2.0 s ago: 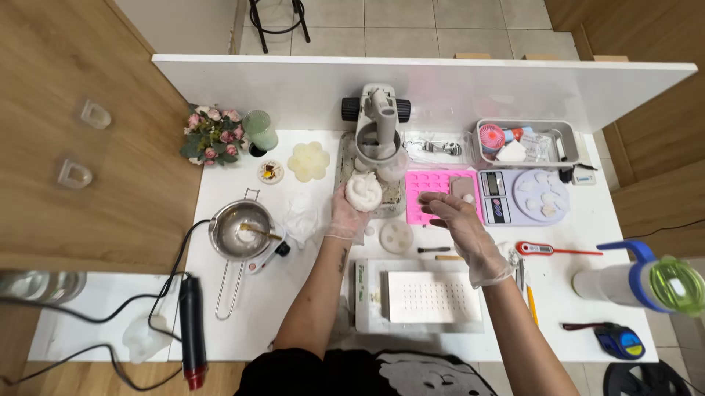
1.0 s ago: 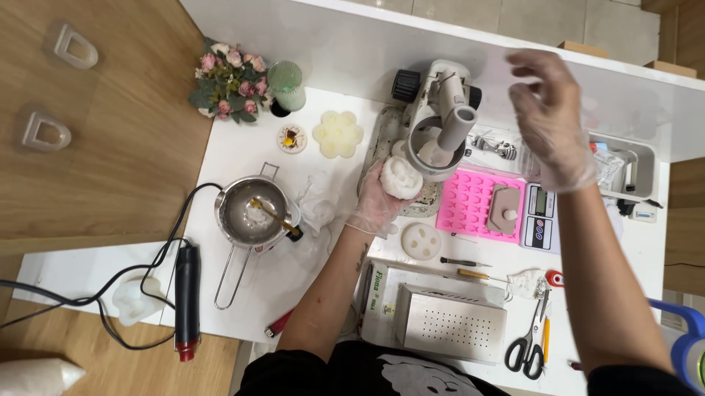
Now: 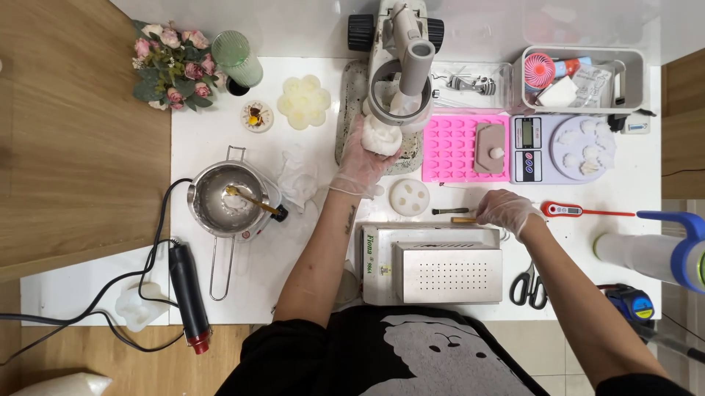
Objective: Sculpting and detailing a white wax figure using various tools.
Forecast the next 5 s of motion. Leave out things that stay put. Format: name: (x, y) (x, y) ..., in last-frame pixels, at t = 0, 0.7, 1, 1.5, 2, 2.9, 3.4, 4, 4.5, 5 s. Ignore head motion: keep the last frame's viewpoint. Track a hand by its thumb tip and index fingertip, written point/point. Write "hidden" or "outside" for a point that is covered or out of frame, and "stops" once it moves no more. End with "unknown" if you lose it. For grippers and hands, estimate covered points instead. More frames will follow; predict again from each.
wooden-handled needle tool: (464, 220) (464, 220) (461, 222) (462, 218) (495, 183) (418, 156) (416, 150) (415, 156) (415, 158) (410, 159)
left hand: (357, 116)/(379, 116) (361, 120)/(386, 121) (364, 130)/(386, 123) (357, 131)/(376, 122) (358, 130)/(378, 124) (366, 138)/(377, 126) stops
right hand: (479, 223)/(483, 216) (465, 218)/(484, 215) (470, 226)/(474, 222) (486, 229)/(490, 217) (484, 190)/(486, 187) (402, 144)/(408, 143) (399, 140)/(403, 139) (399, 145)/(404, 145) stops

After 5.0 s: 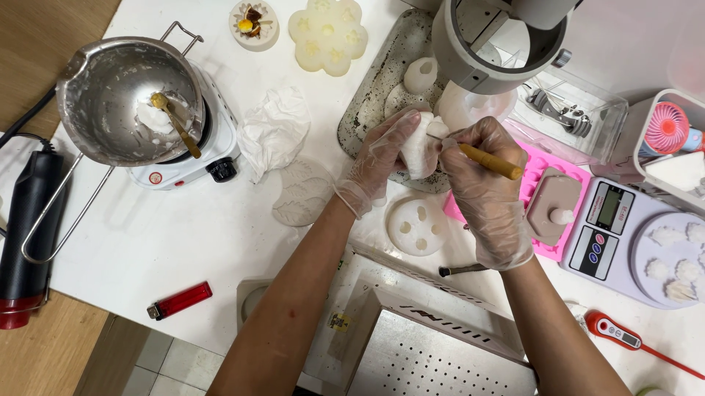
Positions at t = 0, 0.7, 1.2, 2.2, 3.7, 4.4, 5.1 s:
wooden-handled needle tool: (486, 160) (472, 173) (469, 175) (469, 172) (465, 179) (503, 168) (474, 167)
left hand: (412, 116)/(426, 110) (389, 111)/(417, 111) (390, 110)/(420, 113) (390, 110)/(419, 112) (389, 111)/(418, 110) (385, 108)/(409, 110) (387, 107)/(412, 109)
right hand: (447, 142)/(453, 147) (435, 150)/(439, 153) (432, 154)/(438, 156) (434, 150)/(441, 153) (430, 158)/(437, 158) (464, 142)/(471, 145) (439, 149)/(447, 154)

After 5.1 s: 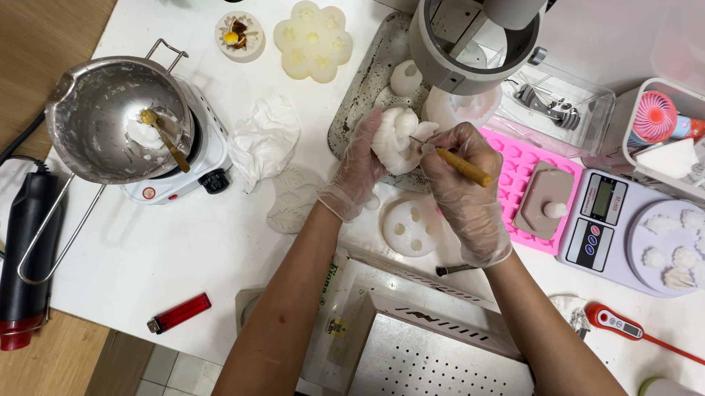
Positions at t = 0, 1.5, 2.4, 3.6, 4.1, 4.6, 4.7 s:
wooden-handled needle tool: (460, 165) (476, 161) (472, 162) (516, 148) (476, 156) (473, 165) (471, 167)
right hand: (425, 149)/(433, 153) (445, 139)/(433, 126) (444, 135)/(434, 124) (484, 129)/(463, 134) (434, 150)/(440, 150) (429, 158)/(436, 160) (430, 163)/(436, 165)

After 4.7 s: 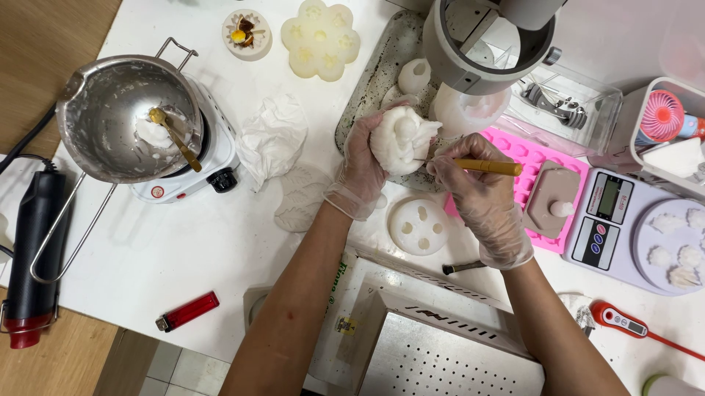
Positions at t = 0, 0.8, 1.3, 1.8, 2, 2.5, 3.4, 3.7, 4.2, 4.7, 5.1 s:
white wax figure: (401, 140) (400, 140) (402, 141) (412, 138) (409, 138) (419, 155) (435, 158) (438, 160) (443, 163) (450, 161) (449, 160)
wooden-handled needle tool: (481, 166) (474, 163) (520, 164) (623, 281) (613, 305) (521, 223) (505, 166) (503, 172) stops
left hand: (381, 112)/(410, 102) (380, 113)/(409, 103) (380, 112)/(409, 107) (390, 105)/(411, 106) (386, 103)/(410, 109) (401, 127)/(434, 123) (447, 205)/(421, 110) (456, 203)/(437, 123) (445, 210)/(434, 119) (453, 212)/(446, 114) (458, 207)/(448, 111)
right hand: (439, 162)/(446, 164) (432, 160)/(436, 161) (468, 157)/(474, 159) (576, 249)/(554, 241) (580, 279)/(547, 268) (512, 189)/(485, 169) (522, 140)/(473, 131) (512, 142)/(465, 134) (517, 139)/(468, 132) stops

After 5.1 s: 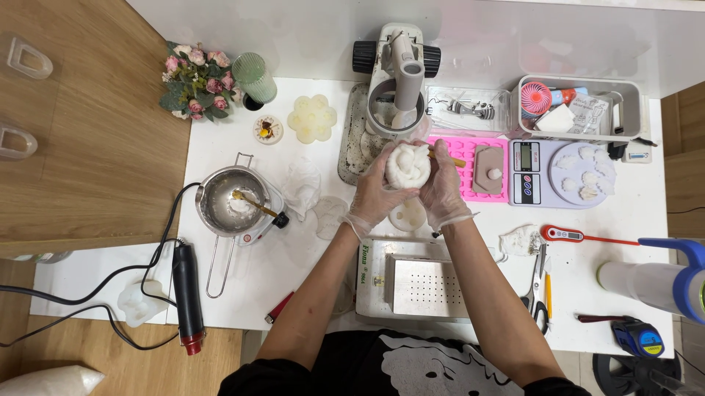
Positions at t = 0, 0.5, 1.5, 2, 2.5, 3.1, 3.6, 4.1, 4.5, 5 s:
white wax figure: (408, 166) (397, 175) (388, 158) (394, 159) stops
wooden-handled needle tool: (447, 160) (442, 161) (502, 192) (433, 169) (437, 169) (434, 173) (475, 170) (438, 198) (428, 206) (435, 217)
left hand: (419, 192)/(394, 141) (366, 164)/(388, 153) (367, 140)/(383, 133) (373, 150)/(393, 142) (381, 149)/(404, 147) (373, 149)/(395, 146) (370, 153)/(391, 141) (364, 145)/(392, 139) stops
right hand: (444, 140)/(416, 142) (441, 142)/(413, 147) (501, 175)/(479, 186) (419, 175)/(415, 160) (422, 170)/(417, 154) (419, 175)/(417, 156) (471, 161)/(442, 167) (424, 190)/(425, 182) (415, 197)/(415, 185) (421, 202)/(422, 192)

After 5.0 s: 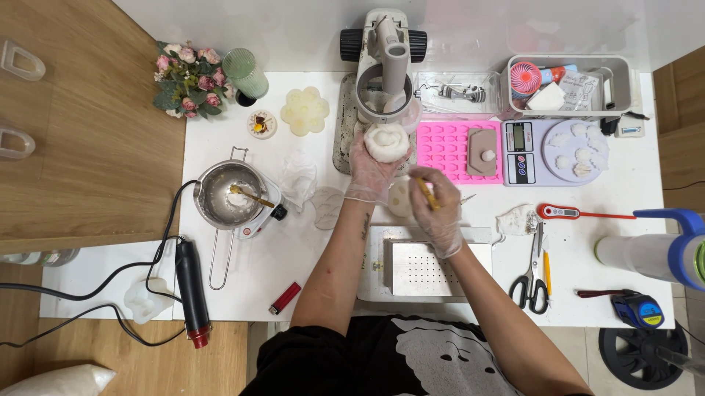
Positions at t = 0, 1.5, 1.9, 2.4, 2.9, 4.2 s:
white wax figure: (387, 142) (376, 147) (376, 139) (381, 143) (372, 147) (398, 184)
wooden-handled needle tool: (426, 194) (478, 179) (482, 180) (481, 176) (476, 173) hidden
left hand: (355, 131)/(380, 122) (373, 122)/(376, 129) (387, 150)/(375, 117) (388, 159)/(379, 122) (388, 161)/(362, 127) (378, 165)/(401, 162)
right hand: (412, 180)/(412, 170) (461, 173)/(455, 171) (466, 173)/(459, 171) (466, 170)/(458, 169) (461, 167)/(452, 167) (482, 214)/(499, 203)

